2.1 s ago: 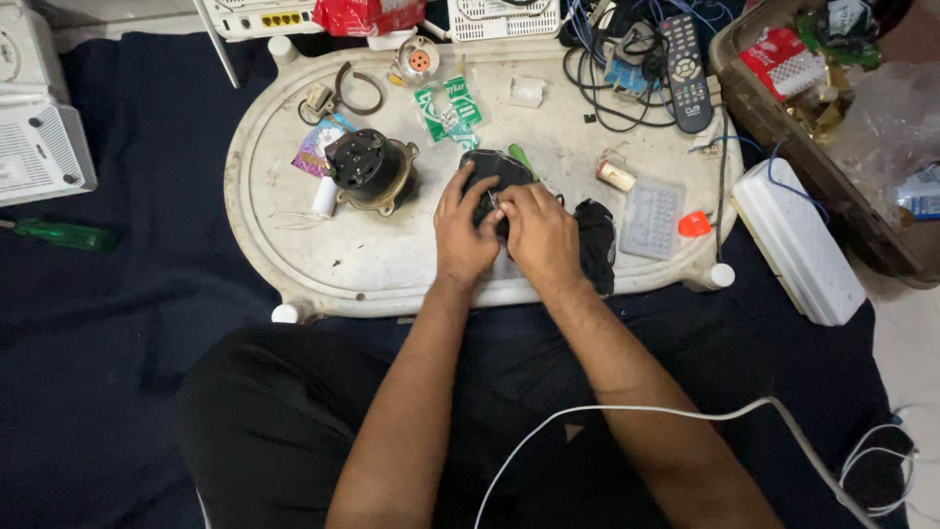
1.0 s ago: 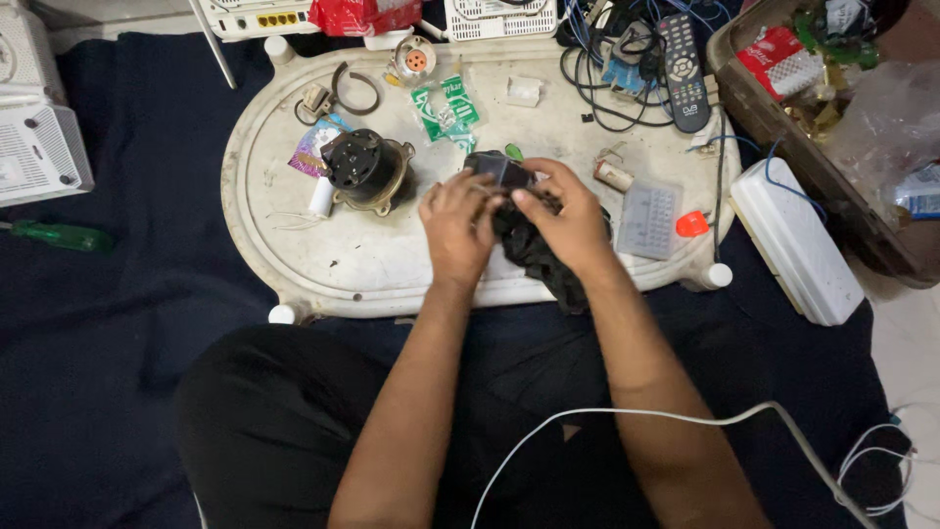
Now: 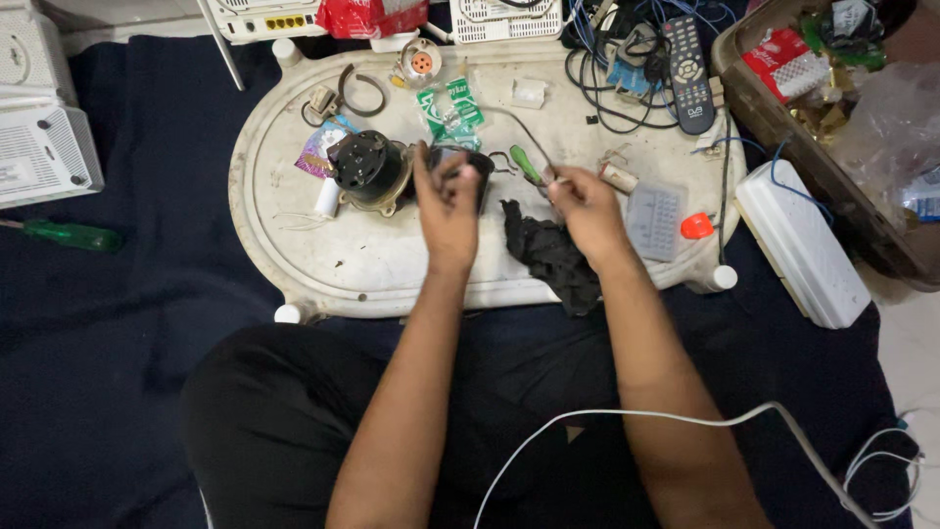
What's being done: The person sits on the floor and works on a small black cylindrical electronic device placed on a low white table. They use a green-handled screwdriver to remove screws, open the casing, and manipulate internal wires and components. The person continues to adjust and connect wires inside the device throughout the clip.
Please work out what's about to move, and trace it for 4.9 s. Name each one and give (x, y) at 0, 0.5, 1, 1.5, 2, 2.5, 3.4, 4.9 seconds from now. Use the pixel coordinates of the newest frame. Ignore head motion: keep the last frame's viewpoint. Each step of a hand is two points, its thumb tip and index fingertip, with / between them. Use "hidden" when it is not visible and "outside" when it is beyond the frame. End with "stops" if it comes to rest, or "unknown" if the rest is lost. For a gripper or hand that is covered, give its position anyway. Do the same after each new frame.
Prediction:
black cylindrical casing with attached wire: (463, 176) (477, 178) (476, 177) (473, 176) (479, 175) (497, 184) (514, 186) (517, 187)
left hand: (467, 172)/(422, 143) (522, 201)/(520, 191) (501, 199)/(506, 189) (522, 211)/(524, 198) (475, 190)/(454, 160) (510, 208)/(472, 170) (527, 227)/(504, 175) (526, 227)/(508, 177)
right hand: (548, 189)/(547, 172) (533, 191)/(544, 160) (522, 210)/(524, 201) (529, 209)/(522, 184) (537, 194)/(534, 185) (541, 188)/(533, 180) (534, 204)/(535, 186) (528, 210)/(530, 187)

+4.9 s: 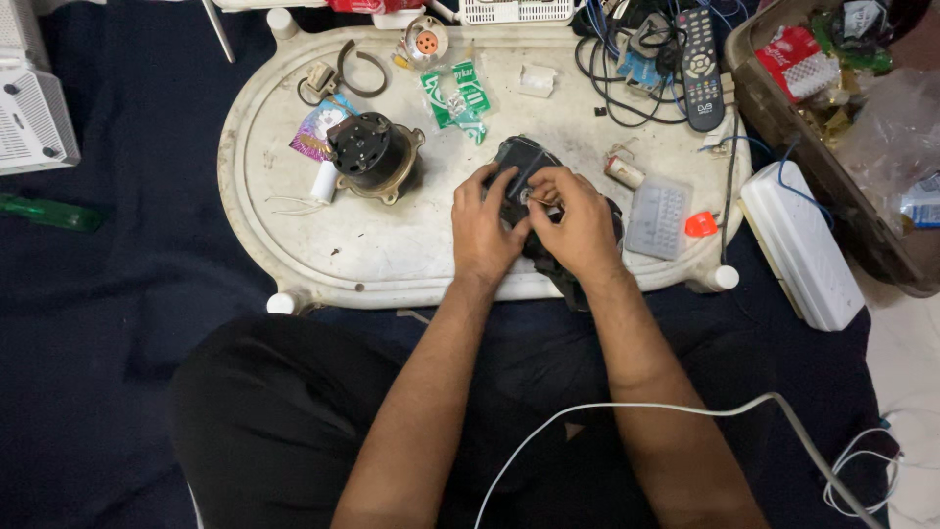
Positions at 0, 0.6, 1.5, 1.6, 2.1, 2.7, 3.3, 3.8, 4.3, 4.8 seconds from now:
left hand: (529, 221)/(514, 169) (537, 226)/(519, 170) (531, 226)/(521, 171) (531, 225)/(525, 172) (532, 225)/(515, 168) (532, 220)/(511, 165) (529, 224)/(507, 164) (529, 221)/(501, 164) (532, 227)/(516, 185) (518, 201)/(487, 172)
right hand: (533, 203)/(537, 180) (535, 201)/(541, 194) (542, 204)/(547, 188) (539, 204)/(542, 189) (541, 209)/(546, 187) (537, 200)/(541, 196) (532, 196)/(535, 192) (530, 198)/(533, 190) (531, 194)/(541, 173) (553, 176)/(559, 162)

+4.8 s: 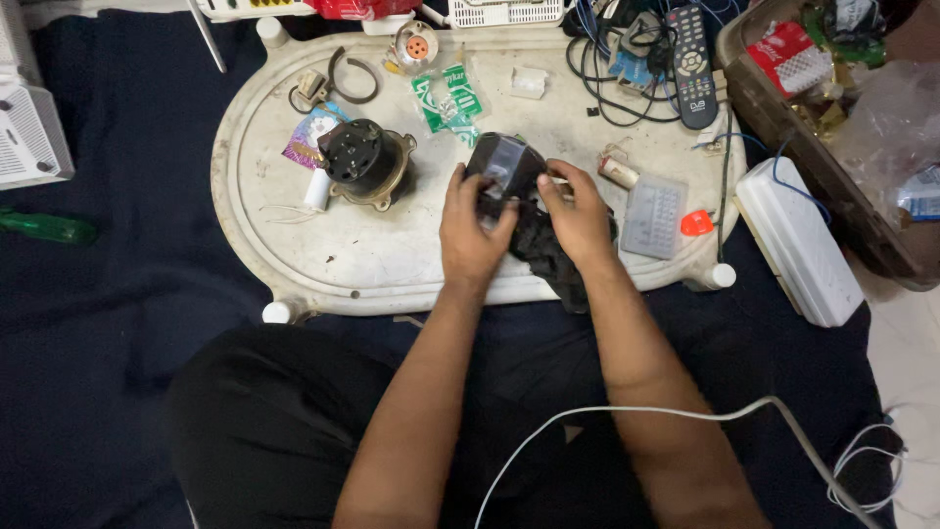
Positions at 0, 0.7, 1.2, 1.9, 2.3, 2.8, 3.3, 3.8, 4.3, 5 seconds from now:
black cylindrical casing with attached wire: (505, 172) (509, 217) (523, 230) (523, 226) (527, 228) (525, 228) (510, 239) (511, 227) (512, 217) (482, 200)
left hand: (512, 203)/(481, 175) (472, 187)/(496, 182) (496, 194)/(514, 188) (521, 202)/(502, 166) (522, 208)/(514, 178) (497, 188)/(518, 189) (486, 194)/(502, 204) (472, 194)/(462, 181) (505, 203)/(503, 193) (481, 218)/(485, 200)
right hand: (547, 177)/(553, 163) (523, 219)/(530, 184) (556, 205)/(553, 208) (544, 221)/(551, 217) (536, 230)/(545, 227) (537, 214)/(534, 212) (516, 229)/(517, 229) (517, 209)/(518, 197) (517, 202)/(515, 192) (499, 204)/(500, 187)

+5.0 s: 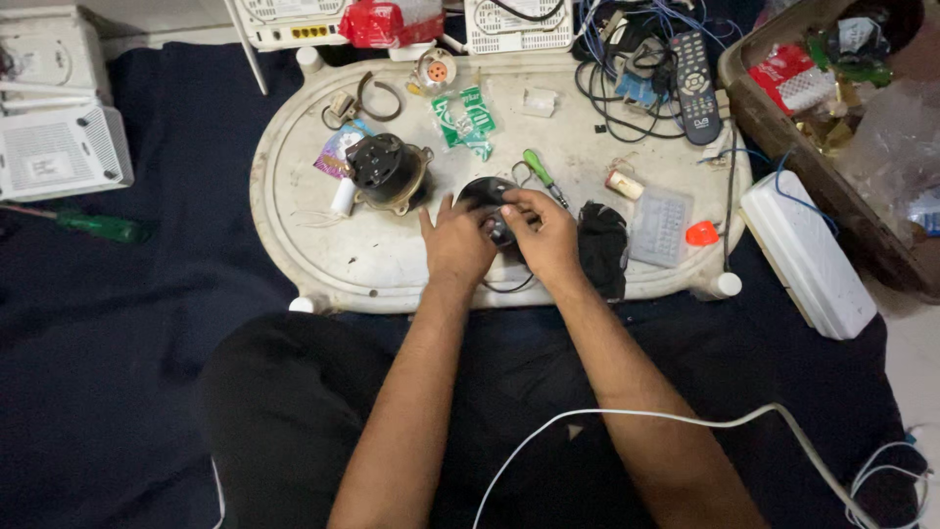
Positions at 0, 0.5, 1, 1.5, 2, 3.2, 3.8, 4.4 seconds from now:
black cylindrical casing with attached wire: (489, 210) (488, 208) (492, 210) (497, 212) (501, 212) (462, 209) (455, 230) (464, 227)
left hand: (488, 226)/(493, 210) (506, 219)/(500, 213) (500, 207)/(497, 199) (500, 205)/(497, 201) (473, 191)/(471, 189) (435, 202)/(436, 190) (450, 221)/(457, 210) (443, 228)/(452, 210)
right hand: (505, 213)/(506, 198) (512, 209)/(518, 188) (511, 205)/(512, 193) (510, 211)/(509, 202) (520, 205)/(522, 204) (469, 204)/(464, 185) (346, 238)/(339, 236) (378, 228)/(373, 213)

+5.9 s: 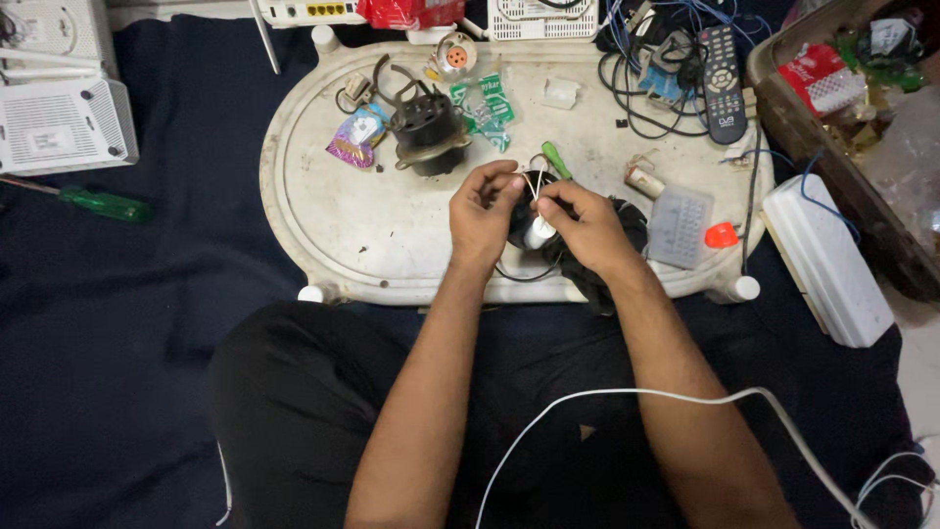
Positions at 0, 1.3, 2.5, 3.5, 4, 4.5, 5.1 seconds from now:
black cylindrical casing with attached wire: (535, 210) (530, 187) (528, 190) (533, 191) stops
white cylindrical capacitor with leads: (540, 229) hidden (542, 208) stops
left hand: (518, 183)/(513, 165) (535, 202)/(520, 169) (539, 200)/(531, 192) (545, 203)/(546, 187) (535, 194)/(542, 182) (544, 198)/(548, 186) (536, 198)/(538, 176)
right hand: (539, 205)/(536, 201) (548, 204)/(542, 189) (554, 198)/(551, 175) (564, 198)/(568, 193) (555, 196)/(560, 189) (553, 191)/(558, 185) (553, 191)/(553, 177)

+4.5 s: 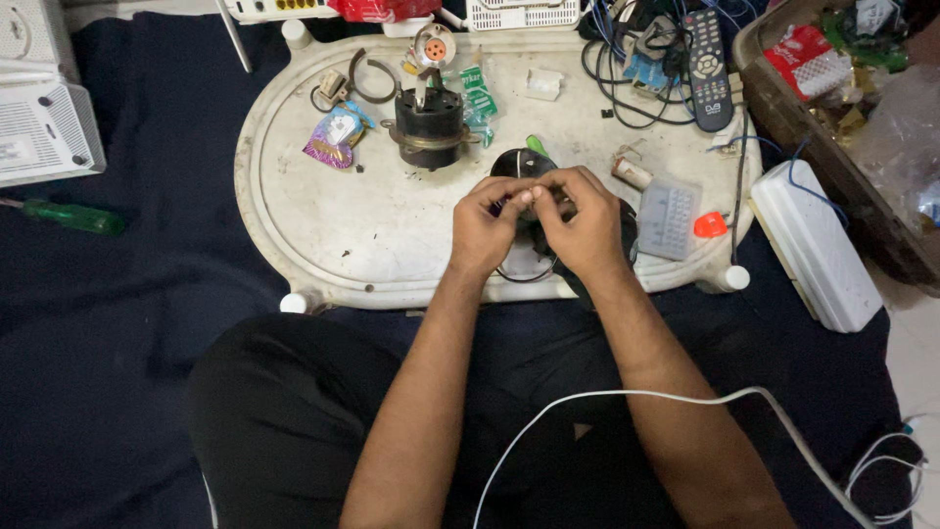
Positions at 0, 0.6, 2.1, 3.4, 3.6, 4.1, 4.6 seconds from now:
left hand: (529, 196)/(532, 183) (521, 196)/(522, 173) (515, 206)/(515, 190) (514, 198)/(505, 185) (518, 200)/(509, 189) (515, 203)/(508, 189) (513, 214)/(521, 199)
right hand: (537, 189)/(542, 183) (537, 189)/(537, 174) (542, 210)/(546, 209) (538, 205)/(540, 190) (534, 206)/(540, 197) (543, 210)/(548, 192) (548, 203)/(544, 214)

